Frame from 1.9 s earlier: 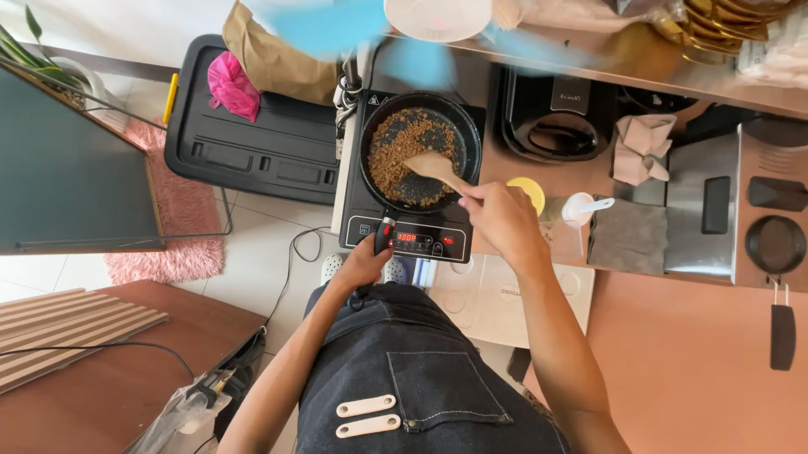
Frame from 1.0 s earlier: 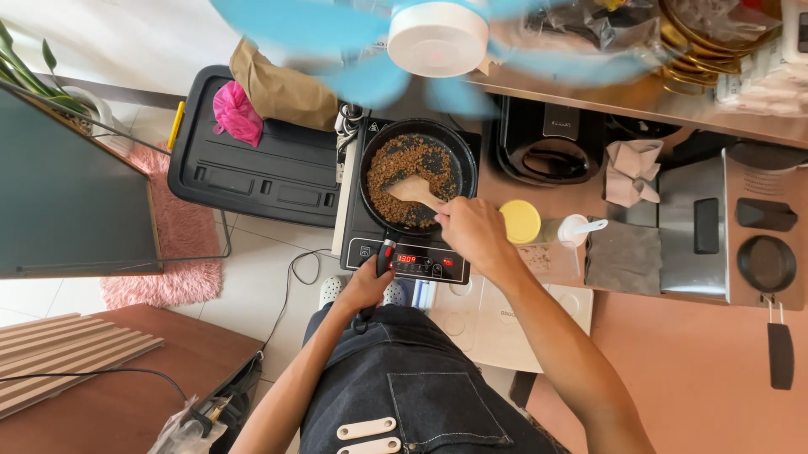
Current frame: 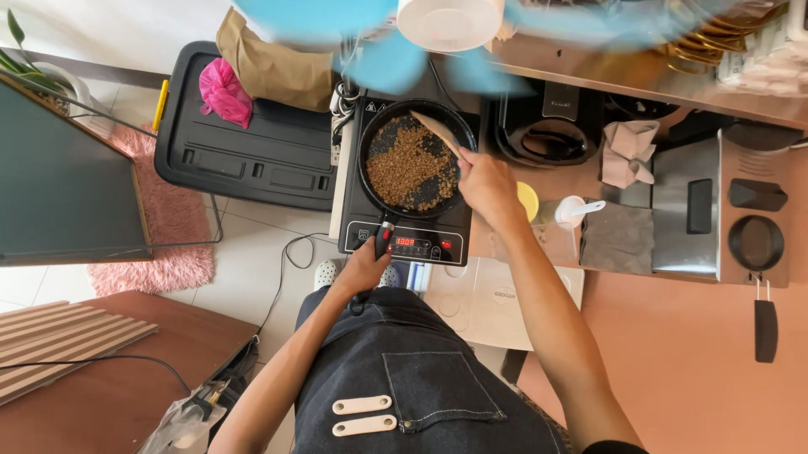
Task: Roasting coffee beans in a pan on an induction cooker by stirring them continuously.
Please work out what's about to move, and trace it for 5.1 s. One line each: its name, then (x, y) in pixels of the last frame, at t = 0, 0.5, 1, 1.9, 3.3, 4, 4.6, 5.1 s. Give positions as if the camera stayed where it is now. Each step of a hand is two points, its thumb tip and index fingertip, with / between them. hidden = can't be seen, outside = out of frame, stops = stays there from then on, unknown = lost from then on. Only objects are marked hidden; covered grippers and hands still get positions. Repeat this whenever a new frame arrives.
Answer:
wooden spatula: (447, 136) (436, 188) (447, 218) (455, 196) (442, 185) (455, 193) (432, 179) (415, 191)
right hand: (463, 161)/(461, 153) (465, 220)/(450, 204) (467, 234)/(465, 222) (467, 213)/(466, 207) (465, 208)/(455, 190) (483, 203)/(471, 196) (453, 207)/(445, 187) (440, 217)/(434, 198)

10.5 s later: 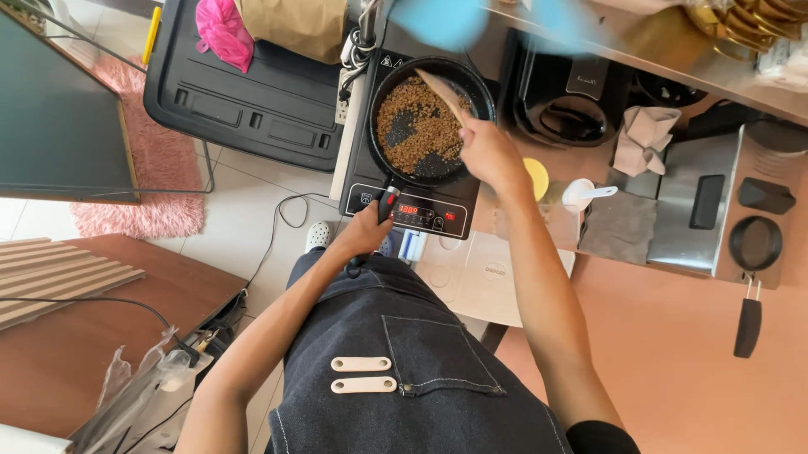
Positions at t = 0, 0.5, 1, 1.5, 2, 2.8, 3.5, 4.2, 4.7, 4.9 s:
wooden spatula: (448, 97) (456, 104) (432, 110) (427, 120) (473, 178) (441, 153) (458, 155) (429, 124) (456, 159) (457, 146)
right hand: (469, 131)/(466, 109) (480, 143)/(462, 117) (449, 155)/(442, 121) (457, 161)/(442, 133) (508, 199)/(492, 183) (468, 179)/(462, 166) (486, 183)/(478, 164) (458, 152)/(451, 132) (487, 187)/(479, 172) (472, 180)/(467, 161)

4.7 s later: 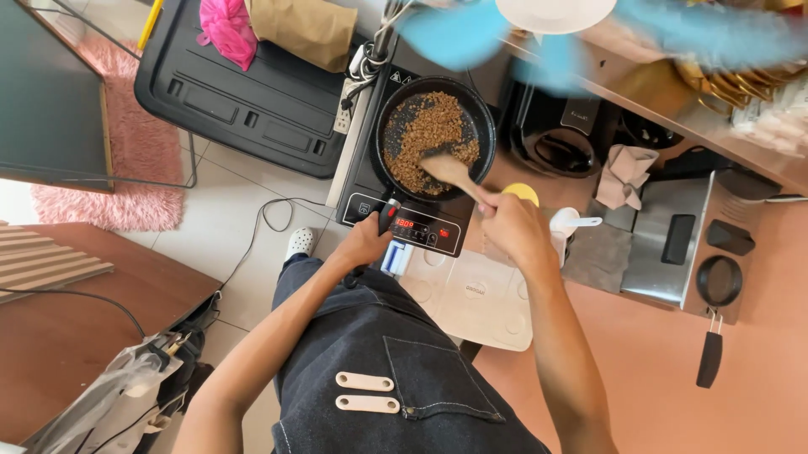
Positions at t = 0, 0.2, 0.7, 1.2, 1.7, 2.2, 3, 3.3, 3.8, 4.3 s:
wooden spatula: (461, 178) (462, 165) (469, 174) (481, 145) (464, 179) (446, 165) (430, 146) (472, 208) (459, 153) (482, 164)
right hand: (489, 208)/(481, 192) (475, 200)/(471, 181) (487, 201)/(482, 182) (487, 181)/(491, 158) (489, 218)/(475, 188) (467, 198)/(466, 190) (452, 179)/(447, 156) (494, 233)/(486, 215) (483, 191)/(479, 169) (500, 205)/(489, 187)

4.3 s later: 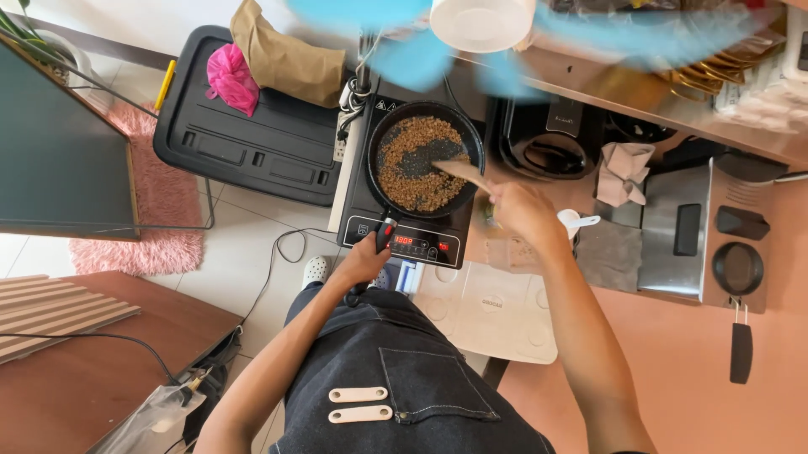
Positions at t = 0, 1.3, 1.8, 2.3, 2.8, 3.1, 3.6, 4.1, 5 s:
wooden spatula: (472, 174) (451, 139) (470, 193) (462, 180) (453, 191) (456, 176) (461, 212) (461, 196) (440, 183)
right hand: (494, 211)/(483, 195) (459, 179)/(457, 169) (502, 223)/(487, 198) (484, 216)/(471, 192) (480, 217)/(466, 195) (479, 206)/(472, 202) (481, 221)/(479, 222) (483, 215)/(480, 211) (458, 208)/(457, 196)

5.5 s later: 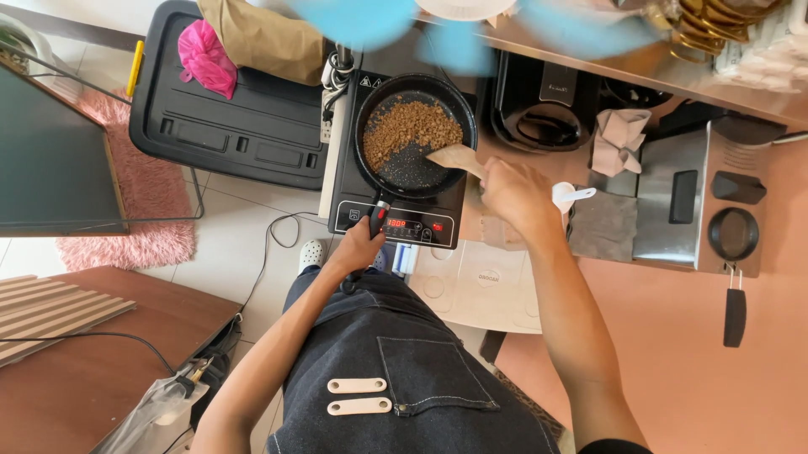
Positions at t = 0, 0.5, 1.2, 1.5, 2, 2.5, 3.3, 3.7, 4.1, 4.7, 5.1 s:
wooden spatula: (471, 164) (461, 126) (444, 130) (417, 121) (456, 184) (454, 149) (459, 178) (472, 146) (474, 128) (418, 121) (451, 181)
right hand: (491, 187)/(490, 180) (476, 158)/(480, 150) (464, 153)/(467, 142) (438, 150)/(441, 140) (482, 200)/(480, 189) (469, 181)/(467, 172) (487, 194)/(484, 187) (489, 165)/(488, 154) (490, 152)/(494, 149) (439, 147)/(438, 138) (469, 200)/(469, 186)

